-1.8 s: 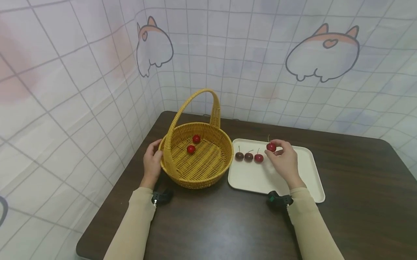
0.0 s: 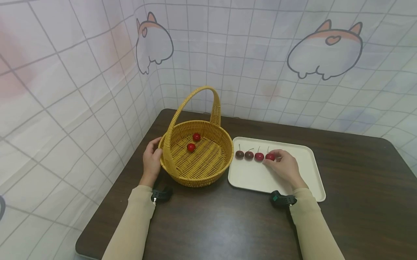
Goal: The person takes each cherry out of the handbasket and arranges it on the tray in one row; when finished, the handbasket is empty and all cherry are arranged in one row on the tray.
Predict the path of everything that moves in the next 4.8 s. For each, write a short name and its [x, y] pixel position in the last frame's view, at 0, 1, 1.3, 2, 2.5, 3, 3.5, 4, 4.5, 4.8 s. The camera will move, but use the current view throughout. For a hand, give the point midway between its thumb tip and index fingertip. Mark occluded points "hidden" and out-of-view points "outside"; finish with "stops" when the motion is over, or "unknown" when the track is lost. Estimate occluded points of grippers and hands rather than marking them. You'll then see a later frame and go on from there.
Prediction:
right hand: [265, 156] [266, 158] [266, 158] [267, 157] [266, 156] [271, 145] [248, 137] [222, 131] [210, 125] [199, 128]

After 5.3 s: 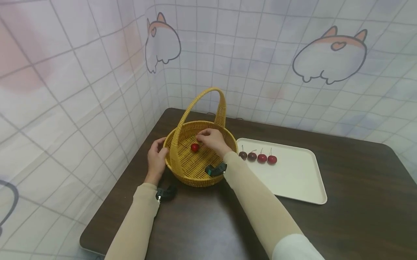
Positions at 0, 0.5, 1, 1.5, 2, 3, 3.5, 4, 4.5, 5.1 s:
dark red cherry: [195, 147] [195, 147] [193, 150] [192, 150] [192, 154] [194, 143] [205, 137] [224, 144] [251, 148] [280, 152]
right hand: [197, 136] [194, 145] [193, 149] [192, 150] [191, 149] [192, 143] [201, 138] [223, 143] [248, 145] [277, 150]

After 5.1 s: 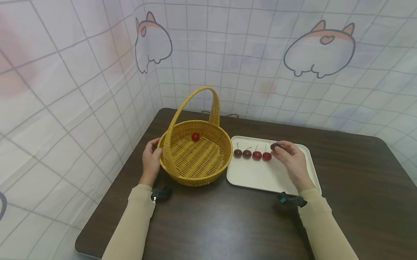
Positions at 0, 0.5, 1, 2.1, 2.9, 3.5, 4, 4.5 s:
dark red cherry: [274, 147] [282, 154] [278, 156] stops
right hand: [272, 145] [279, 152] [274, 154] [274, 155] [271, 142] [227, 132] [207, 125] [203, 127]

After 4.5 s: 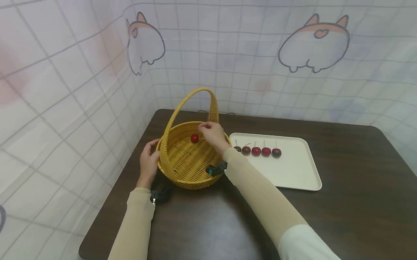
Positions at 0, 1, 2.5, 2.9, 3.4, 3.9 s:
red cherry: [195, 138] [194, 140] [188, 136] [194, 134] [219, 139] [250, 145]
right hand: [199, 127] [192, 135] [187, 137] [193, 135] [216, 139] [246, 144]

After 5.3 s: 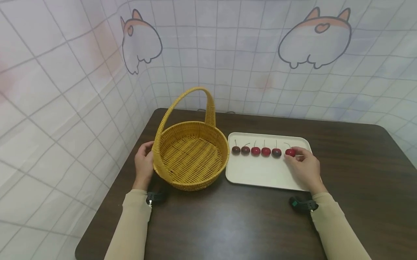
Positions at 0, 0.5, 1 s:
left hand: [157, 145] [156, 145] [144, 144]

